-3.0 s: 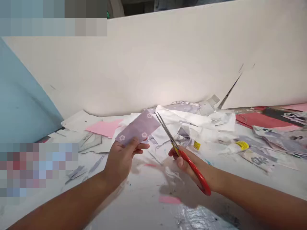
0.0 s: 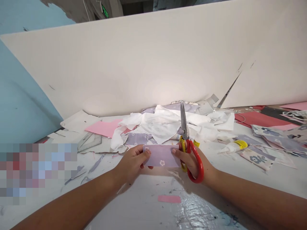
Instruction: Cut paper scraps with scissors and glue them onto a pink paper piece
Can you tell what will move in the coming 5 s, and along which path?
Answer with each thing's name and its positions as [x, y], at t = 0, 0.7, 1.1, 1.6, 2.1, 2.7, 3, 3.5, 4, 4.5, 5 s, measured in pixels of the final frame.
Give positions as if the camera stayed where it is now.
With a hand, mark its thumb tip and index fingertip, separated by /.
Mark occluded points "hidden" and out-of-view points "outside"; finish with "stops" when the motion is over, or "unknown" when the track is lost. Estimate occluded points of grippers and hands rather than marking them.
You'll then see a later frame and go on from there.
scissors with red and yellow handles: [188, 144] [190, 143] [186, 145] [181, 148] [178, 156] [181, 155] stops
purple floral paper piece with pink backing: [161, 156] [156, 145] [159, 154] [159, 170] [156, 166] [149, 152] [149, 152] [149, 158] [148, 159] [149, 161] [149, 161]
small translucent glue bottle with yellow label: [197, 141] [197, 141] [197, 141] [197, 141] [197, 141] [197, 141] [196, 136] [176, 171] [171, 173] stops
left hand: [151, 148]/[151, 158] [146, 145]/[146, 150] [144, 159]/[155, 160] [157, 158]/[161, 156] [154, 164]/[159, 154] [148, 149]/[147, 143] [147, 149]/[146, 144] [149, 155]/[151, 146] [150, 154]/[150, 148] [150, 155]/[150, 150] [151, 156]/[151, 151]
right hand: [172, 149]/[181, 154] [174, 143]/[177, 151] [170, 151]/[169, 154] [168, 162]/[173, 165] [180, 161]/[187, 162] [201, 141]/[210, 131] [191, 134]/[192, 135] [169, 180]/[170, 166] [166, 177]/[171, 169] stops

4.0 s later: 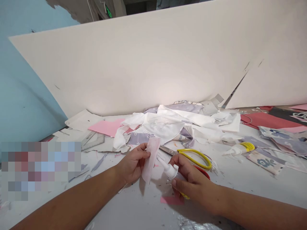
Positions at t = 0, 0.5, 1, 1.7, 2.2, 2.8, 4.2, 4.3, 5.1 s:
purple floral paper piece with pink backing: [151, 159] [151, 161] [152, 162] [152, 165] [153, 164] [153, 162] [153, 149] [152, 150] [151, 152]
small translucent glue bottle with yellow label: [174, 175] [175, 175] [175, 175] [174, 175] [173, 173] [181, 158] [178, 157] [177, 158] [173, 164]
left hand: [153, 154]/[152, 148] [153, 156]/[153, 150] [153, 157]/[153, 151] [156, 159]/[163, 156] [155, 154]/[160, 170] [152, 164]/[160, 159] [158, 152]/[159, 153] [158, 153]/[159, 154] [156, 150]/[158, 156]
right hand: [169, 178]/[174, 170] [169, 178]/[172, 170] [170, 178]/[173, 171] [169, 179]/[171, 171] [169, 177]/[170, 170] [173, 160]/[174, 152] [176, 161]/[171, 150] [175, 163]/[171, 153] [171, 167]/[167, 160]

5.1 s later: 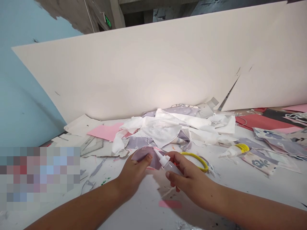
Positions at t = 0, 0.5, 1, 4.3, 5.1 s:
purple floral paper piece with pink backing: [149, 156] [146, 159] [144, 159] hidden [151, 168]
small translucent glue bottle with yellow label: [169, 167] [165, 177] [167, 177] [174, 148] [174, 149]
left hand: [153, 154]/[155, 160] [151, 152]/[148, 156] [150, 152]/[150, 154] unknown
right hand: [168, 170]/[165, 163] [164, 181]/[160, 164] [166, 183]/[159, 162] [178, 145]/[177, 143] [176, 145]/[179, 147]

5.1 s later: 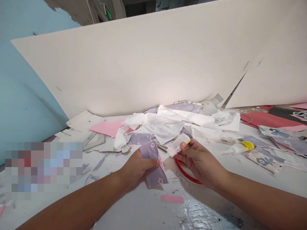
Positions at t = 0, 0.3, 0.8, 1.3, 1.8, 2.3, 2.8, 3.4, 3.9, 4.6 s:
small translucent glue bottle with yellow label: [177, 145] [177, 145] [178, 145] [177, 144] [182, 141] [183, 129] [157, 129] [163, 124] [168, 119] [168, 120]
left hand: [161, 162]/[163, 153] [162, 164]/[163, 153] [162, 164]/[164, 154] [163, 162]/[165, 153] [162, 161]/[165, 149] [161, 161]/[162, 153] [158, 159]/[158, 151] stops
right hand: [179, 141]/[182, 143] [179, 142]/[184, 145] [179, 142]/[183, 142] [181, 142]/[178, 134] [182, 145]/[180, 135] [185, 127]/[182, 122] [156, 128]/[159, 124] [162, 121]/[164, 120] [166, 117]/[169, 117] [167, 117]/[171, 118]

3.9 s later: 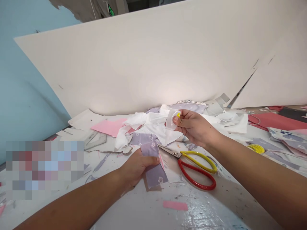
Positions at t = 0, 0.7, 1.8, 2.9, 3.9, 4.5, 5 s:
small translucent glue bottle with yellow label: [172, 120] [172, 121] [169, 129] [173, 122] [171, 128] [173, 126] [166, 129]
right hand: [171, 117]/[173, 117] [171, 118]/[175, 119] [167, 126]/[170, 124] [172, 117]/[171, 117] [167, 124]/[170, 121] [169, 121]/[174, 120] [168, 121]/[169, 121]

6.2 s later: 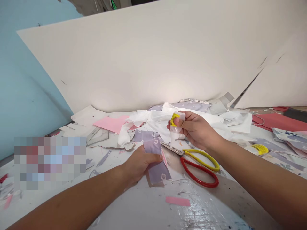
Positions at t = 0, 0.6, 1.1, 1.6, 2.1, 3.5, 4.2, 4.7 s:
small translucent glue bottle with yellow label: [176, 124] [172, 126] [172, 131] [171, 131] [170, 133] [172, 130] hidden hidden
left hand: [163, 157]/[163, 151] [165, 157]/[163, 154] [165, 158]/[165, 150] [164, 158]/[164, 151] [164, 159]/[164, 152] [167, 158]/[166, 152] [160, 152]/[160, 148] [154, 145]/[156, 143]
right hand: [172, 119]/[176, 119] [175, 122]/[171, 120] [171, 128]/[169, 127] [168, 127]/[171, 127] [168, 127]/[172, 129] [165, 128]/[172, 128] [162, 142]/[159, 141] [159, 148]/[161, 154]

